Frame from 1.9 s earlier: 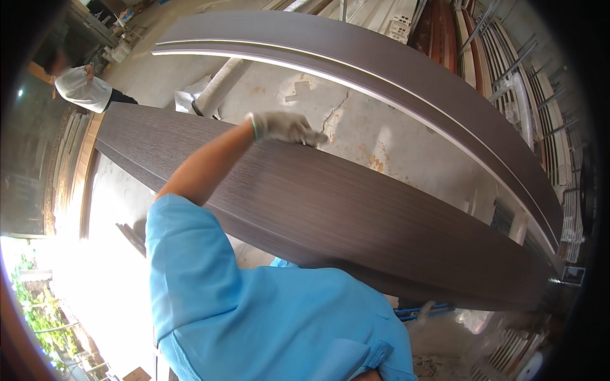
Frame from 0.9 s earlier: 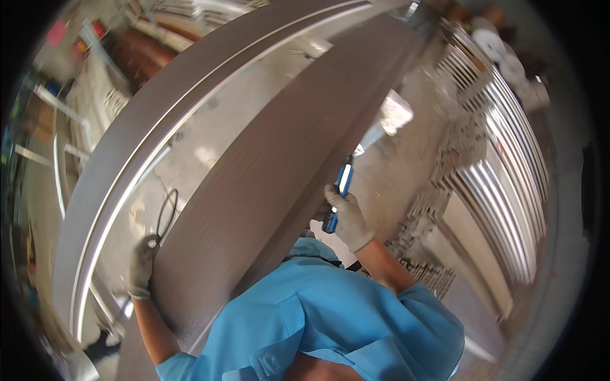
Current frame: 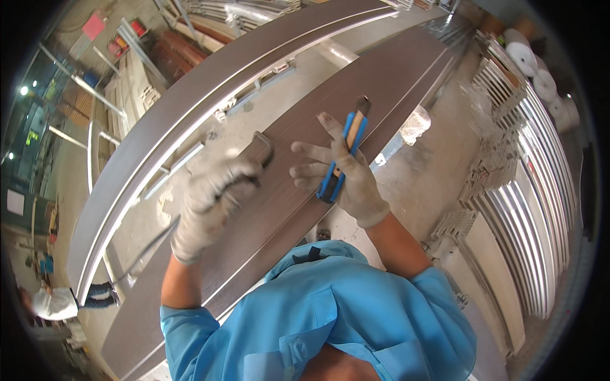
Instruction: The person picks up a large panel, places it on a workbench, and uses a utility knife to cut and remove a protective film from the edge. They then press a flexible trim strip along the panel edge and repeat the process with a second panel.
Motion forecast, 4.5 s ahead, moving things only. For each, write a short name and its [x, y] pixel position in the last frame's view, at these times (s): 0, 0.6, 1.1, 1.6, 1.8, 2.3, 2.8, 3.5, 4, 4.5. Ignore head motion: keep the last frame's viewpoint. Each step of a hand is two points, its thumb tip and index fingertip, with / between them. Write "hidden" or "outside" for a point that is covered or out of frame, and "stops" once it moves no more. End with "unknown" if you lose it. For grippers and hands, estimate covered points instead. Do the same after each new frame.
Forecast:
blue utility knife: [345, 150] [372, 100] [420, 119] [466, 127] [452, 119] [474, 82] [471, 54] [445, 53] stops
long black rubber trim strip: [172, 229] [257, 225] [359, 188] [405, 148] [411, 125] [424, 101] [430, 89] [407, 85] [409, 79] [419, 70]
left hand: [252, 186]/[255, 165] [273, 230]/[274, 207] [389, 114]/[394, 129] [433, 107]/[427, 96] [438, 115]/[432, 102] [426, 104]/[424, 100] [441, 82]/[439, 78] [428, 72]/[425, 71] [429, 65]/[426, 63] [436, 57]/[435, 48]
right hand: [346, 142]/[321, 126] [379, 83]/[356, 78] [414, 116]/[400, 119] [455, 117]/[444, 117] [456, 106]/[440, 106] [469, 74]/[468, 67] [464, 49]/[461, 49] [438, 49]/[437, 49] stops

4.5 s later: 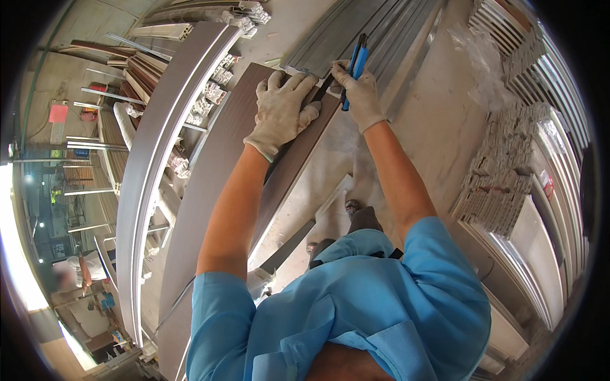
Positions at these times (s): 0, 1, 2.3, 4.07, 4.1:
blue utility knife: [356, 70] [350, 66] [370, 140] [338, 94] [341, 85]
long black rubber trim strip: [268, 174] [275, 173] [232, 232] [262, 226] [263, 223]
left hand: [316, 106]/[313, 79] [321, 95]/[315, 87] [222, 248]/[217, 240] [254, 252]/[248, 252] [254, 252]/[248, 252]
right hand: [333, 67]/[333, 66] [336, 59]/[336, 63] [361, 133]/[360, 118] [336, 105]/[348, 99] [339, 95]/[351, 89]

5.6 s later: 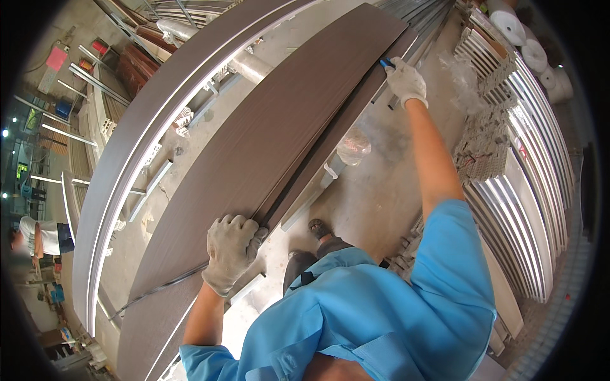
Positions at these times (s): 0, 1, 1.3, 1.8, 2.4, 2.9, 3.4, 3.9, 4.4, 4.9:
blue utility knife: [388, 66] [294, 183] [294, 179] [294, 175] [226, 274] [197, 312] [198, 313] [204, 305] [170, 352] [172, 351]
long black rubber trim strip: [276, 205] [241, 234] [198, 286] [204, 285] [192, 314] [179, 326] [175, 340] [174, 340] [163, 353] [158, 360]
left hand: [263, 231]/[253, 232] [253, 235]/[250, 230] [166, 325]/[174, 328] [172, 338]/[168, 338] [183, 337]/[178, 337] [164, 347]/[162, 343] outside [162, 364]/[159, 366] [166, 365]/[163, 364] outside
right hand: [388, 67]/[392, 61] [294, 192]/[302, 176] [295, 187]/[303, 169] [295, 183]/[303, 167] [227, 281]/[236, 274] [202, 320]/[201, 308] [201, 318]/[198, 307] [206, 312]/[211, 303] [174, 358]/[174, 350] [175, 356]/[174, 348]

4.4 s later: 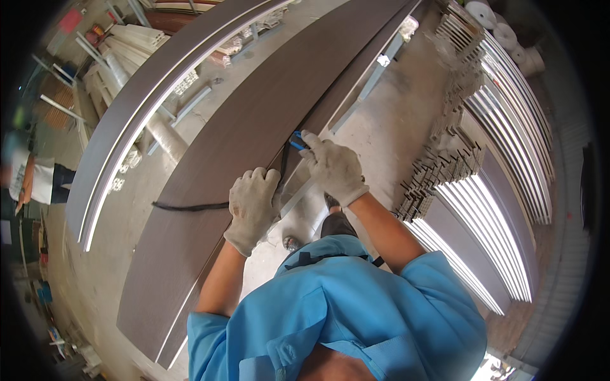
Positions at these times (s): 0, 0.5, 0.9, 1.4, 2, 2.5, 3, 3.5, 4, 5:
blue utility knife: [300, 142] [302, 141] [347, 101] [266, 193] [307, 159] [295, 156] [214, 257] [202, 257] [210, 279] [303, 157]
long black rubber trim strip: [288, 145] [268, 170] [274, 162] [241, 217] [235, 225] [245, 212] [216, 242] [176, 297] [210, 271] [223, 242]
left hand: [276, 189]/[272, 185] [195, 310]/[195, 305] [191, 292]/[188, 292] [211, 285]/[205, 286] [220, 294]/[212, 289] [213, 292]/[208, 293] [199, 293]/[192, 290] outside [138, 354]/[134, 350] [162, 359]/[165, 363]
right hand: [306, 151]/[309, 135] [308, 148]/[309, 132] [346, 105]/[348, 94] [266, 205]/[275, 188] [302, 167]/[313, 149] [290, 165]/[303, 149] [206, 271]/[212, 249] [198, 274]/[196, 264] [217, 272]/[203, 272] [298, 163]/[306, 148]

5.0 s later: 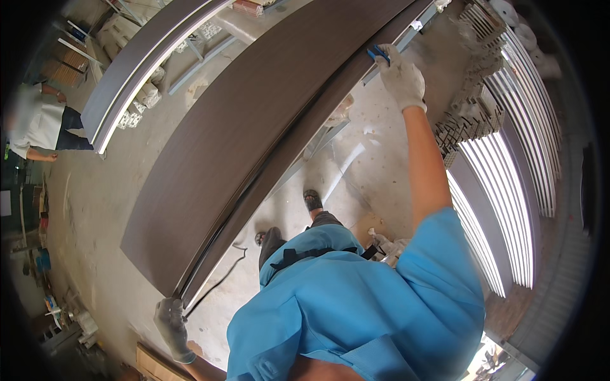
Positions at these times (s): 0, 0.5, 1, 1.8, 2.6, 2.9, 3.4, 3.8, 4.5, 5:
blue utility knife: [380, 55] [358, 76] [324, 163] [276, 203] [365, 108] [360, 118] [293, 178] [300, 178] [359, 111] [376, 93]
long black rubber trim strip: [310, 105] [284, 144] [264, 181] [275, 168] [285, 151] [278, 148] [288, 152] [305, 134] [304, 117] [302, 122]
left hand: [176, 300]/[178, 306] [199, 299]/[190, 297] [184, 300]/[180, 303] [184, 303]/[188, 302] [183, 307]/[197, 291] [210, 304]/[225, 297] [217, 300]/[212, 291] [259, 196]/[271, 182] [247, 200]/[239, 197] [246, 209]/[249, 210]
right hand: [378, 57]/[381, 50] [354, 77]/[360, 67] [291, 151]/[305, 155] [249, 194]/[259, 201] [358, 108]/[366, 103] [335, 114]/[344, 116] [269, 166]/[271, 175] [274, 169]/[271, 173] [350, 111]/[359, 104] [369, 92]/[376, 85]

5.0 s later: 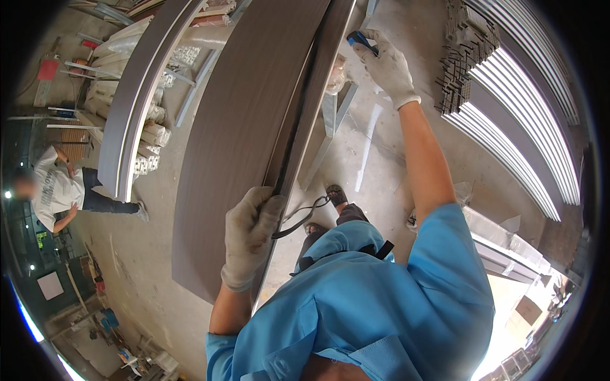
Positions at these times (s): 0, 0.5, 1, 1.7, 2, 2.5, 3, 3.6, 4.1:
blue utility knife: [363, 44] [368, 44] [366, 50] [299, 182] [352, 51] [356, 27] [326, 118] [338, 61] [315, 134]
long black rubber trim strip: [300, 95] [301, 95] [294, 97] [304, 98] [293, 97] [303, 90] [291, 119] [289, 120] [277, 161]
left hand: [276, 199]/[280, 200] [278, 206]/[279, 211] [258, 204]/[257, 202] [274, 212]/[280, 211] [264, 207]/[256, 218] [277, 209]/[267, 223] [286, 207]/[276, 216] [280, 199]/[270, 214] [287, 240]/[304, 243]
right hand: [356, 46]/[360, 37] [362, 46]/[366, 35] [351, 55]/[356, 43] [291, 189]/[281, 167] [339, 53]/[351, 48] [336, 19]/[342, 14] [308, 114]/[318, 103] [319, 60]/[330, 54] [298, 137]/[307, 118]

